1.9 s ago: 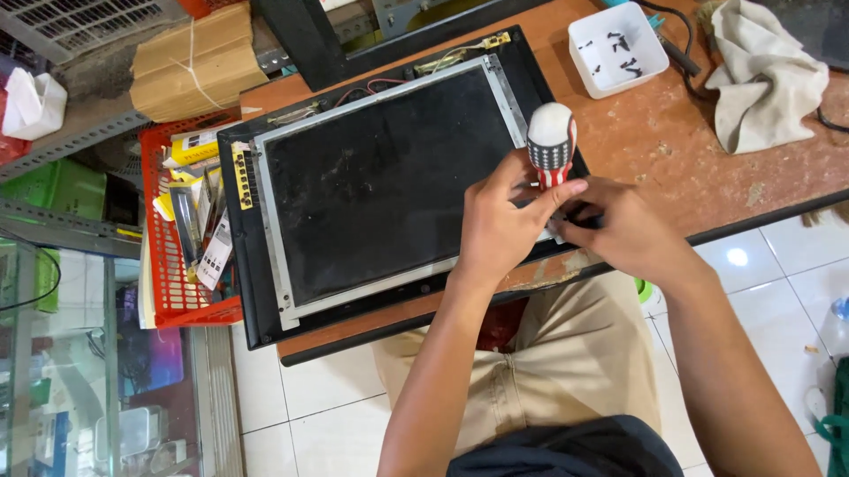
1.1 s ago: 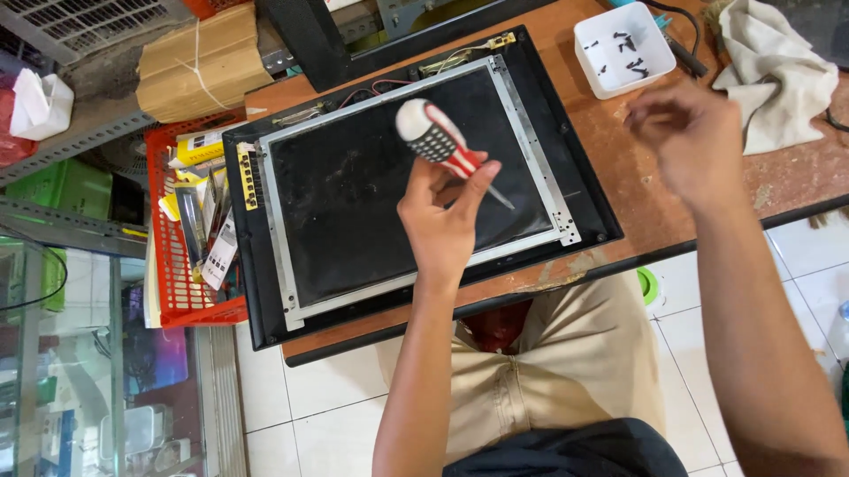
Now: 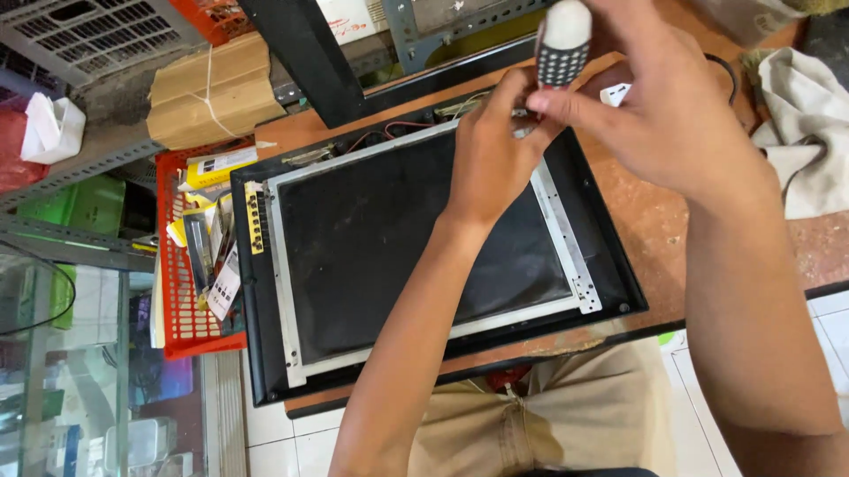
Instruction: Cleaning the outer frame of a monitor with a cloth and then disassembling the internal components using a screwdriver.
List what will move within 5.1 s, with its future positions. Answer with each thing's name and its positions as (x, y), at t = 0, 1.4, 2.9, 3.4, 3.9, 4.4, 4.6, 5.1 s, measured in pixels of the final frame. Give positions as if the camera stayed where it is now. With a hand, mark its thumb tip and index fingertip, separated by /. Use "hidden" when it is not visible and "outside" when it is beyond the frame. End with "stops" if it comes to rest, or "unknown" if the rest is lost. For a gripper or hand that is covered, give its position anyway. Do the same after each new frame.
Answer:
screwdriver with stars-and-stripes handle: (560, 64) (537, 24) (532, 37) (526, 35) (522, 40) (520, 35) (526, 30) (518, 37)
left hand: (573, 114)/(554, 87) (504, 123)/(515, 108) (520, 103)/(520, 86) (525, 102)/(520, 92) (524, 102)/(523, 92) (526, 100)/(520, 88) (522, 98)/(522, 88) (524, 101)/(517, 95)
right hand: (544, 82)/(554, 5) (525, 29)/outside (512, 13)/outside outside (523, 1)/outside (511, 6)/outside (501, 24)/(522, 4) (496, 37)/outside

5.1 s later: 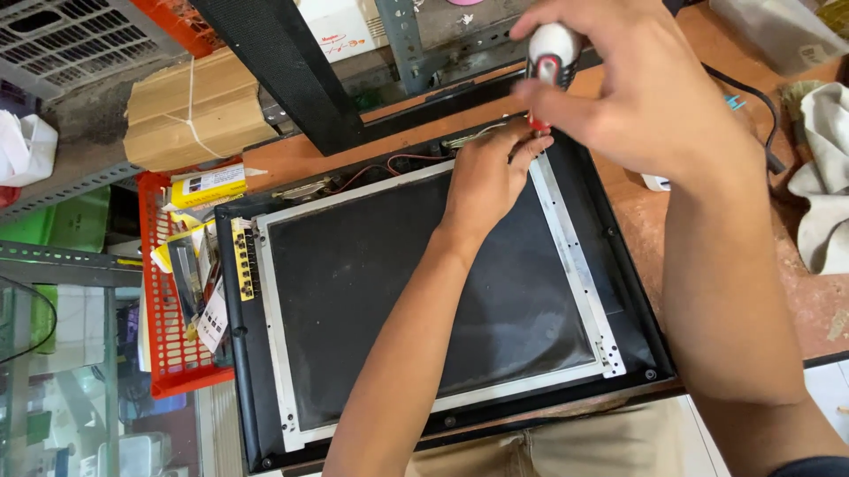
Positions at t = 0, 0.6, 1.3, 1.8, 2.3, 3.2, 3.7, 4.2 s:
screwdriver with stars-and-stripes handle: (547, 80) (545, 82) (545, 79) (521, 80) (479, 71) (490, 65) (567, 81) (644, 62)
left hand: (547, 142)/(539, 134) (551, 145)/(540, 129) (553, 143)/(532, 139) (539, 135)/(535, 128) (527, 123)/(523, 120) (536, 126)/(530, 124) (565, 154)/(550, 145) (532, 150)/(520, 133)
right hand: (526, 90)/(524, 39) (550, 66)/(538, 20) (526, 81)/(542, 43) (605, 52)/(584, 27) (541, 153)/(533, 150) (652, 106)/(652, 86) (548, 111)/(558, 111) (620, 69)/(632, 58)

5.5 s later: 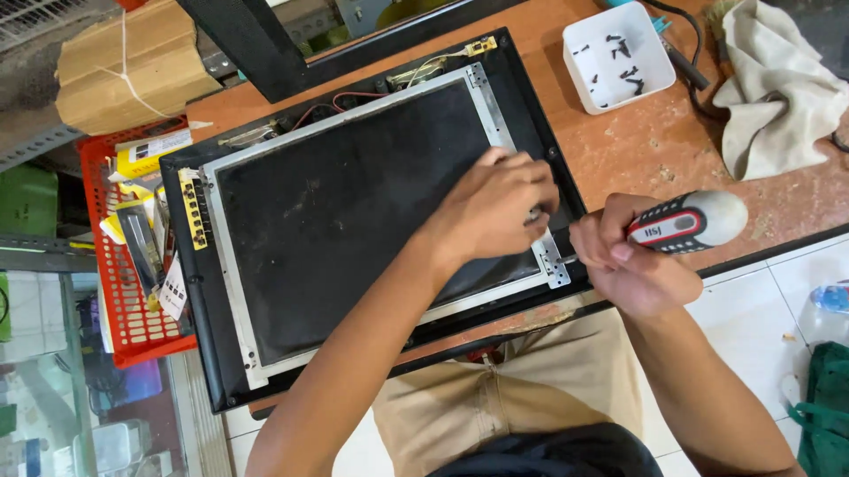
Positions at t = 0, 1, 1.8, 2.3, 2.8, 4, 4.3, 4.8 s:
screwdriver with stars-and-stripes handle: (663, 229) (592, 222) (586, 228) (621, 242) (626, 226) (593, 234) (547, 229) (491, 224)
left hand: (545, 213)/(545, 208) (555, 257)/(604, 195) (636, 261)/(620, 208) (666, 276)/(659, 216) (671, 266)/(641, 205) (636, 251)/(611, 193) (603, 228)/(568, 193) (534, 202)/(494, 168)
right hand: (609, 253)/(623, 254) (579, 275)/(578, 272) (581, 255)/(582, 234) (604, 268)/(619, 250) (622, 247)/(637, 220) (610, 268)/(588, 222) (555, 269)/(554, 260) (563, 262)/(571, 268)

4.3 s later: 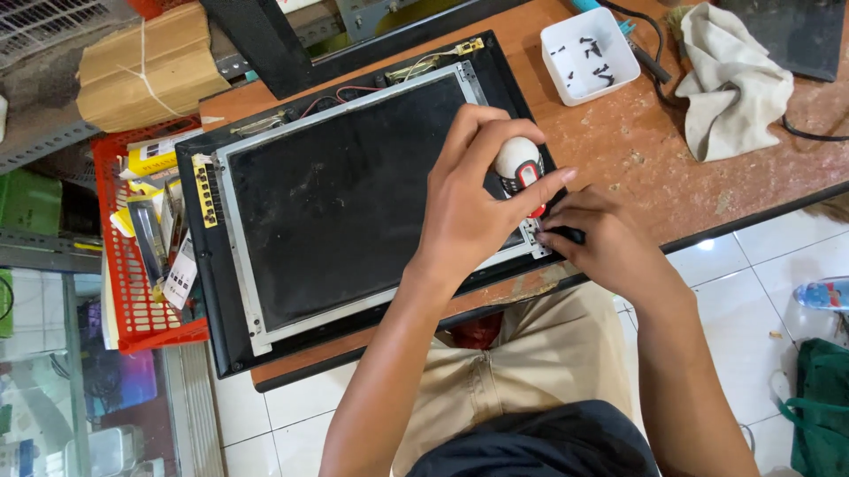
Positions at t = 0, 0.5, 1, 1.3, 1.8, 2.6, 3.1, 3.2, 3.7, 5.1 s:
screwdriver with stars-and-stripes handle: (525, 179) (476, 172) (454, 167) (430, 169) (429, 151) outside outside outside outside outside
left hand: (571, 175)/(542, 146) (512, 151)/(478, 123) (481, 142)/(443, 116) (416, 129)/(402, 125) (424, 118)/(404, 105) (460, 64)/(474, 54) (456, 79)/(467, 76) stops
right hand: (540, 241)/(539, 233) (547, 237)/(555, 242) (545, 232)/(549, 238) (607, 104)/(596, 97) (552, 114)/(539, 85) (490, 1)/outside (475, 3)/outside (476, 2)/outside (478, 10)/outside outside

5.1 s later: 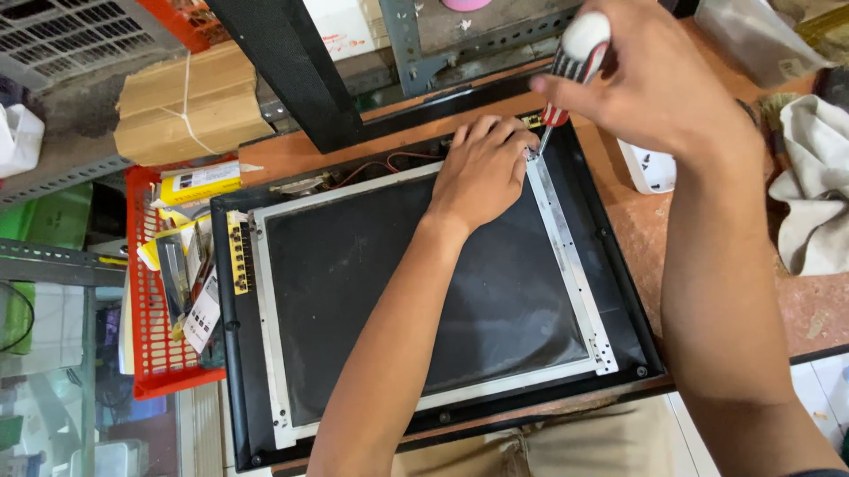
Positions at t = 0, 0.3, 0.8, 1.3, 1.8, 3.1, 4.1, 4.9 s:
right hand: (543, 83)/(590, 71) (552, 47)/(582, 30) (548, 45)/(547, 34) (576, 40)/(588, 23) (579, 41)/(585, 18) (546, 44)/(573, 26) (577, 32)/(599, 26) (565, 45)/(587, 13)

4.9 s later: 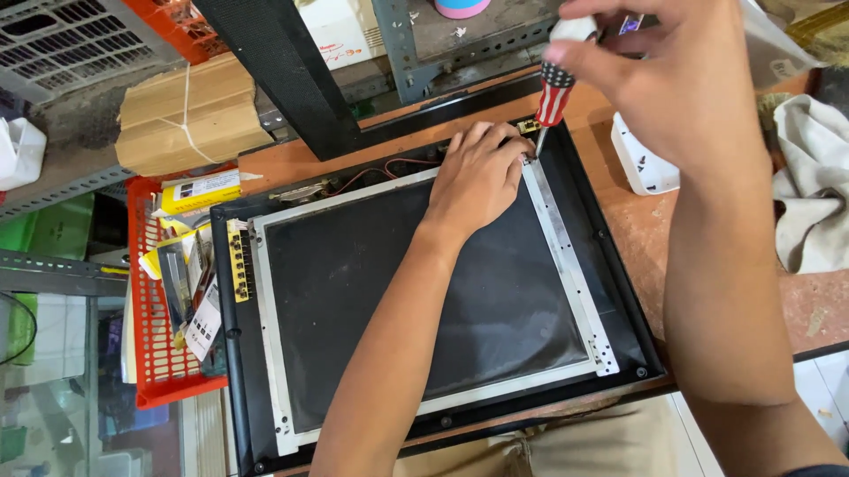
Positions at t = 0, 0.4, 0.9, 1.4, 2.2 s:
right hand: (554, 51)/(575, 19) (544, 50)/(563, 19) (553, 45)/(588, 31) (547, 34)/(580, 26) (585, 22)/(604, 8)

